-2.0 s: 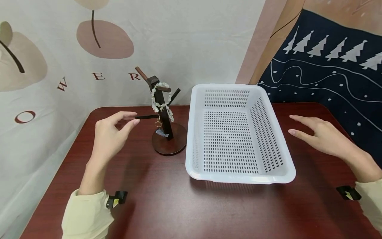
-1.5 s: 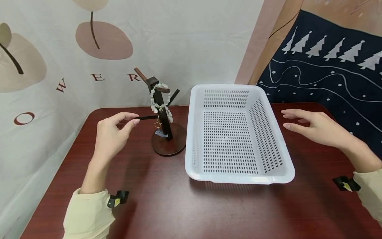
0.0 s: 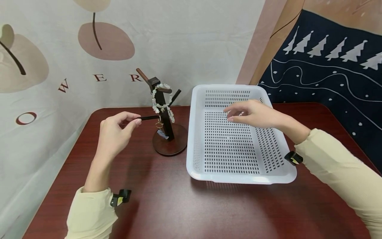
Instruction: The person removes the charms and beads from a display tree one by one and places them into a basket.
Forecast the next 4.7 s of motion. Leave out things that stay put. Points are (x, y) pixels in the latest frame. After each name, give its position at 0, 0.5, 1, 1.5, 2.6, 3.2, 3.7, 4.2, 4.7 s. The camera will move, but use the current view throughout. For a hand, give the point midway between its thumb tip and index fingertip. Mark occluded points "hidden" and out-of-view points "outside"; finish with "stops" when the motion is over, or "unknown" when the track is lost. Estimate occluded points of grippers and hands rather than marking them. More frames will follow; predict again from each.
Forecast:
pale green bead bracelet: (162, 98) (162, 98) (162, 98) (162, 98) (162, 98) (165, 97) (168, 100) (174, 104) (187, 102)
right hand: (222, 117) (200, 115) (182, 113) (173, 104) (166, 92) (167, 90) (170, 92) (174, 93) (188, 92)

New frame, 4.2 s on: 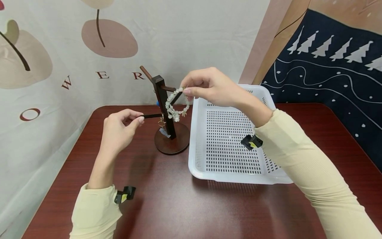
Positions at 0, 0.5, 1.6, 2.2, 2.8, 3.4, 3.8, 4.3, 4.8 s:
pale green bead bracelet: (177, 103) (190, 100) (215, 109) (215, 117) (215, 119) stops
right hand: (178, 92) (192, 90) (213, 102) (214, 109) (213, 113) (214, 112) (212, 110) (202, 107) (188, 110)

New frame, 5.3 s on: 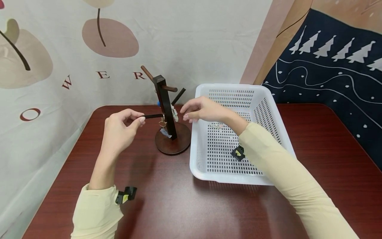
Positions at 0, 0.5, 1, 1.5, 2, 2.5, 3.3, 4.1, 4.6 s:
small clear and white bead bracelet: (175, 114) (175, 114) (175, 114) (175, 113) (175, 104) (183, 95) (199, 93) (213, 107) (214, 115)
right hand: (178, 115) (171, 115) (170, 116) (170, 113) (174, 105) (182, 96) (200, 93) (214, 107) (216, 113)

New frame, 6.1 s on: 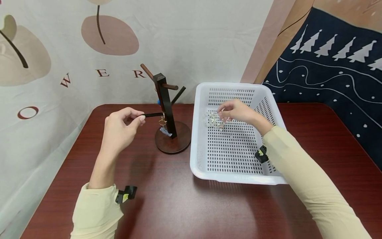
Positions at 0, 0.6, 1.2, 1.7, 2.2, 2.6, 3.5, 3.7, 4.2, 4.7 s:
left hand: (138, 116) (137, 116) (138, 116) (137, 116) (137, 115) (136, 114) (137, 109) (137, 108) (140, 102) (153, 100)
right hand: (213, 114) (205, 106) (187, 95) (181, 89) (183, 90) (185, 95) (189, 104) stops

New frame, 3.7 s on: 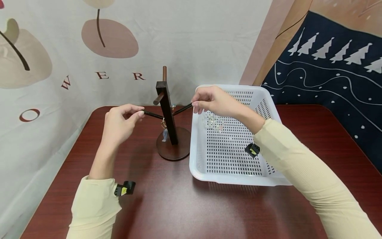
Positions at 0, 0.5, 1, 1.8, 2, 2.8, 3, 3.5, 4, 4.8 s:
dark wooden display tree: (169, 122) (169, 122) (169, 122) (170, 122) (171, 122) (176, 123) (177, 124) (177, 124) (175, 125) (174, 124)
left hand: (137, 111) (139, 104) (153, 102) (153, 101) (151, 100) (137, 94) (135, 93) (136, 92) (132, 88) (155, 113)
right hand: (188, 106) (188, 106) (188, 106) (189, 105) (191, 105) (201, 102) (200, 97) (197, 81) (198, 85) (198, 87)

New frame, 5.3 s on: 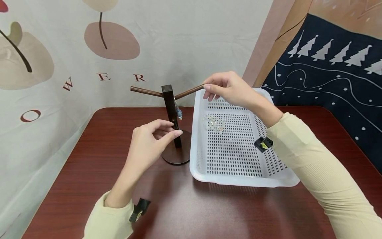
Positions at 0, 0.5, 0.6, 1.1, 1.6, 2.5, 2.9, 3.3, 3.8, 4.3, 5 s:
blue figure keychain with silver ring: (180, 113) (180, 113) (180, 113) (181, 114) (183, 118) (178, 122) stops
left hand: (172, 129) (173, 129) (173, 129) (170, 129) (160, 129) (151, 122) (149, 121) (148, 123) stops
right hand: (198, 88) (198, 89) (199, 89) (203, 88) (208, 95) (206, 104) (202, 105) (189, 110) (178, 110) stops

